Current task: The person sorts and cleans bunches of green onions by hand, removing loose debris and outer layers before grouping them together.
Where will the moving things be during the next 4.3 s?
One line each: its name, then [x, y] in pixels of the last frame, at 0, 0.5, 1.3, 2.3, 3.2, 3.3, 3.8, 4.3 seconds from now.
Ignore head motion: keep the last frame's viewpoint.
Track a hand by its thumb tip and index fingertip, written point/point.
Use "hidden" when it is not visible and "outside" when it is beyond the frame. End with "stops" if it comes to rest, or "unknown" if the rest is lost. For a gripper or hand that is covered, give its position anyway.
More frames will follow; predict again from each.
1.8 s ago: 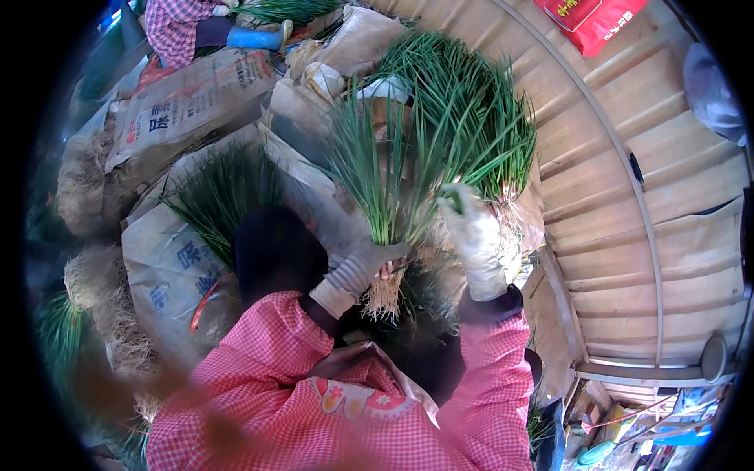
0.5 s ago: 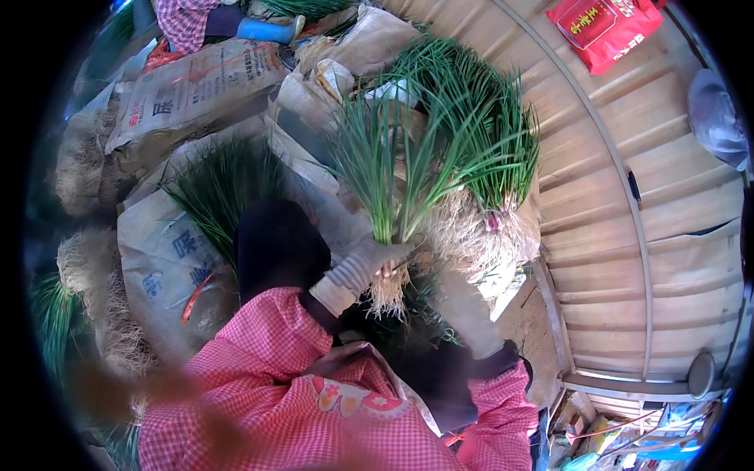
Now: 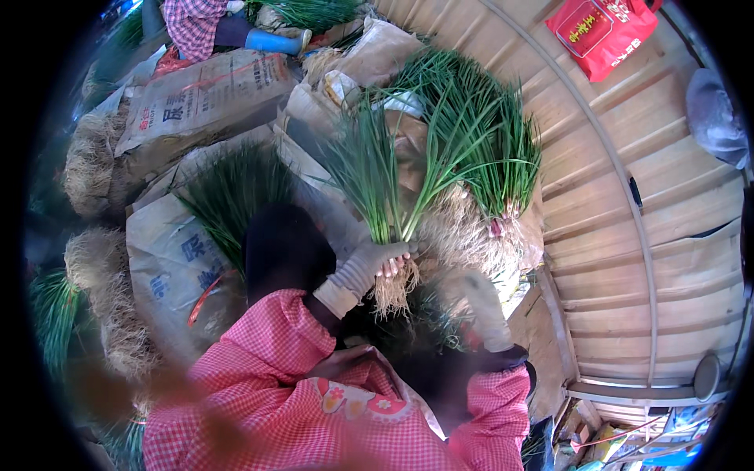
bunch of green onions: [386, 206] [355, 200] [377, 210] [354, 193] [381, 223] [385, 223] [380, 217] [360, 201]
left hand: [400, 244]/[399, 256] [387, 233]/[389, 243] [404, 240]/[406, 247] [385, 230]/[380, 239] [399, 259]/[400, 272] [398, 262]/[399, 271] [402, 251]/[411, 256] [397, 237]/[398, 247]
right hand: [452, 283]/[455, 276] [492, 217]/[497, 214] [418, 270]/[417, 265] [403, 226]/[404, 224] [426, 234]/[415, 233] [423, 242]/[417, 241] [479, 221]/[488, 207] [470, 284]/[480, 266]

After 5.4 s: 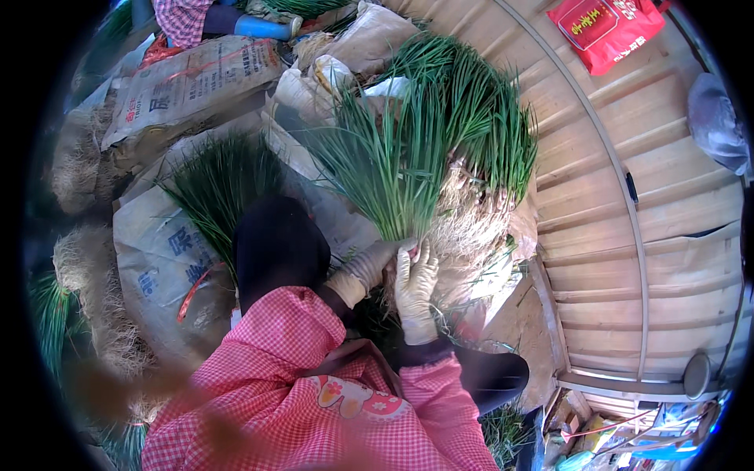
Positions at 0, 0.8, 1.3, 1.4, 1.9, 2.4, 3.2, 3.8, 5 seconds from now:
bunch of green onions: [397, 200] [388, 200] [388, 199] [396, 198] [405, 208] [403, 211] [396, 215] [398, 218] [406, 212]
left hand: [414, 241]/[419, 249] [407, 259]/[399, 268] [405, 256]/[399, 268] [409, 259]/[408, 261] [407, 268]/[407, 270] [411, 268]/[403, 277] [403, 274]/[402, 264] [408, 272]/[403, 268] [397, 258]/[416, 254]
right hand: [400, 254]/[427, 240] [401, 218]/[404, 210] [511, 250]/[498, 244] [460, 290]/[465, 275] [457, 233]/[448, 233] [449, 243]/[445, 242] [431, 213]/[445, 212] [439, 211]/[445, 210] [422, 250]/[436, 229]

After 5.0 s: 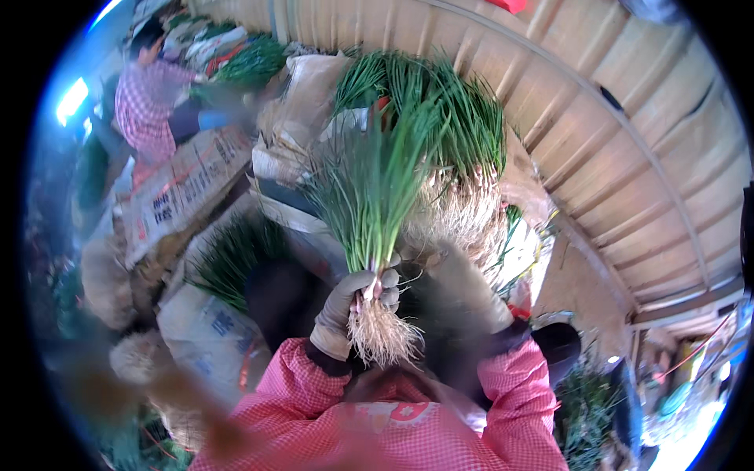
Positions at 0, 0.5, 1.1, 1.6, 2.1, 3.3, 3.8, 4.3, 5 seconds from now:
bunch of green onions: [371, 230] [266, 253] [235, 248] [211, 258] [221, 274] [200, 271] [269, 282] [268, 291] [270, 272]
left hand: [377, 273]/[399, 263] [236, 307]/[254, 273] [210, 275]/[229, 252] [205, 261]/[228, 247] [225, 285]/[245, 267] [249, 295]/[252, 295] [306, 309]/[311, 314] [285, 308]/[289, 309] [265, 284]/[256, 273]
right hand: [424, 256]/[432, 231] [401, 250]/[405, 235] [309, 202]/[308, 197] [327, 264]/[327, 271] [259, 263]/[257, 258] [318, 145]/[314, 132] [299, 277]/[282, 257] [242, 347]/[228, 328] [465, 174]/[466, 154]

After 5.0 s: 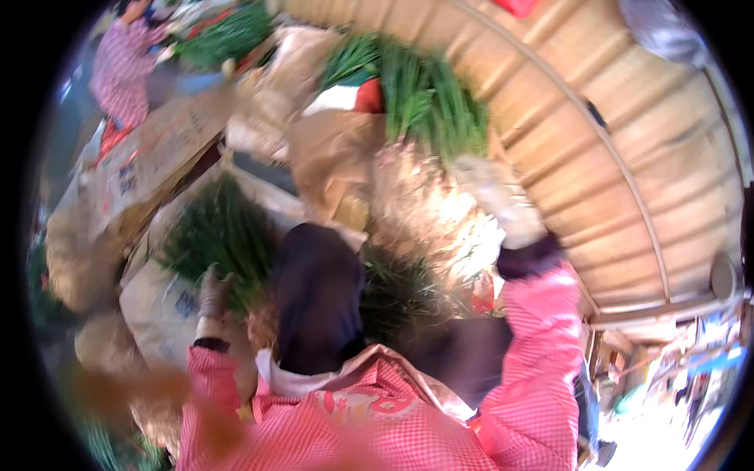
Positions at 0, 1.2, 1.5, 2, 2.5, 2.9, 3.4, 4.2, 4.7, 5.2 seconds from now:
bunch of green onions: hidden hidden hidden [387, 146] [387, 146] [387, 146] [387, 146] [363, 150] [353, 153] [324, 136]
single green onion: hidden hidden hidden [408, 218] [409, 206] [351, 160] [344, 139] hidden hidden hidden
left hand: [231, 272]/[221, 260] [401, 181]/[407, 176] [364, 190]/[374, 182] [389, 253]/[400, 258] [391, 245]/[397, 246] [338, 193]/[344, 190] [362, 171]/[365, 170] [345, 179]/[343, 179] [337, 184]/[343, 186] [336, 187]/[343, 169]
right hand: [453, 172]/[452, 153] [416, 168]/[420, 162] [410, 172]/[405, 170] [405, 226]/[391, 226] [432, 253]/[434, 258] [403, 225]/[410, 216] [389, 171]/[405, 167] [385, 195]/[382, 175] [363, 193]/[358, 178] [376, 192]/[376, 175]

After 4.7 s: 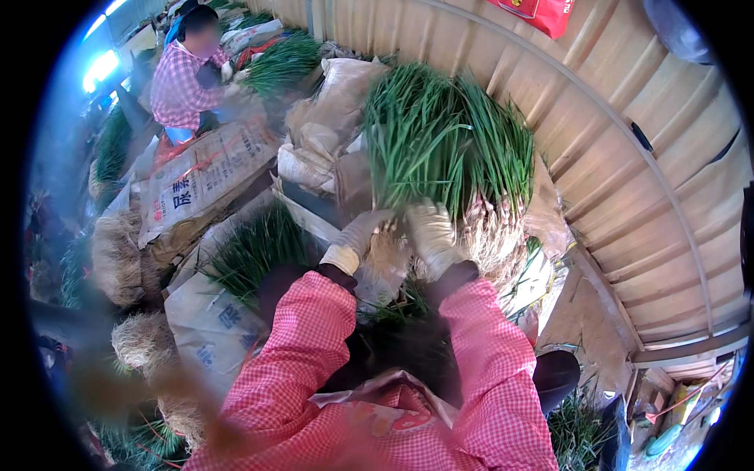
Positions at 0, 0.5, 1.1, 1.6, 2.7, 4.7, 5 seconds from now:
bunch of green onions: [406, 183] [373, 167] [409, 244] [404, 245] [398, 237] [425, 240] [422, 234]
left hand: [386, 214]/[392, 217] [376, 221]/[386, 203] [413, 286]/[416, 284] [406, 273]/[411, 282] [400, 288]/[399, 292] [418, 288]/[408, 284] [414, 280]/[409, 274]
right hand: [413, 224]/[408, 208] [425, 224]/[426, 207] [439, 271]/[441, 272] [442, 299]/[443, 291] [404, 265]/[416, 263] [441, 238]/[445, 215] [413, 246]/[418, 236]

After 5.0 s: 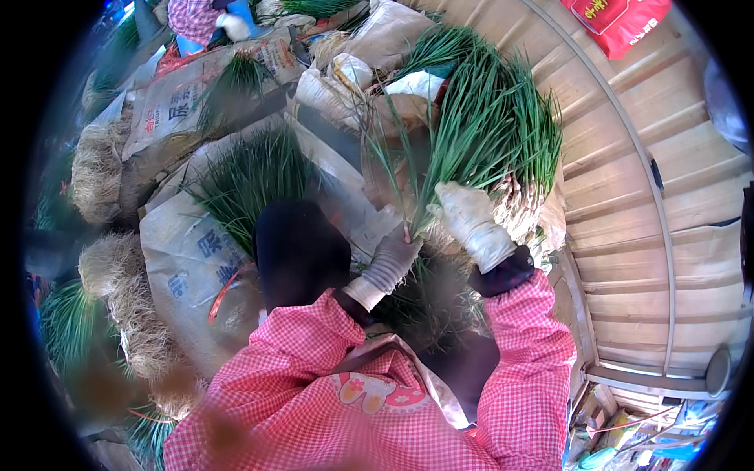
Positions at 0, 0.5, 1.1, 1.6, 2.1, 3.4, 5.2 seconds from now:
bunch of green onions: [434, 194] [438, 196] [438, 201] [432, 201] [433, 208] [421, 188] [359, 181]
left hand: [421, 239]/[416, 231] [428, 244]/[417, 249] [428, 247]/[420, 251] [423, 247]/[418, 253] [416, 233]/[421, 249] [411, 250]/[418, 249] [389, 216]/[389, 227]
right hand: [435, 204]/[442, 196] [429, 227]/[436, 208] [432, 230]/[435, 221] [431, 232]/[431, 223] [460, 296]/[469, 276] [418, 211]/[446, 193] [421, 190]/[418, 194]

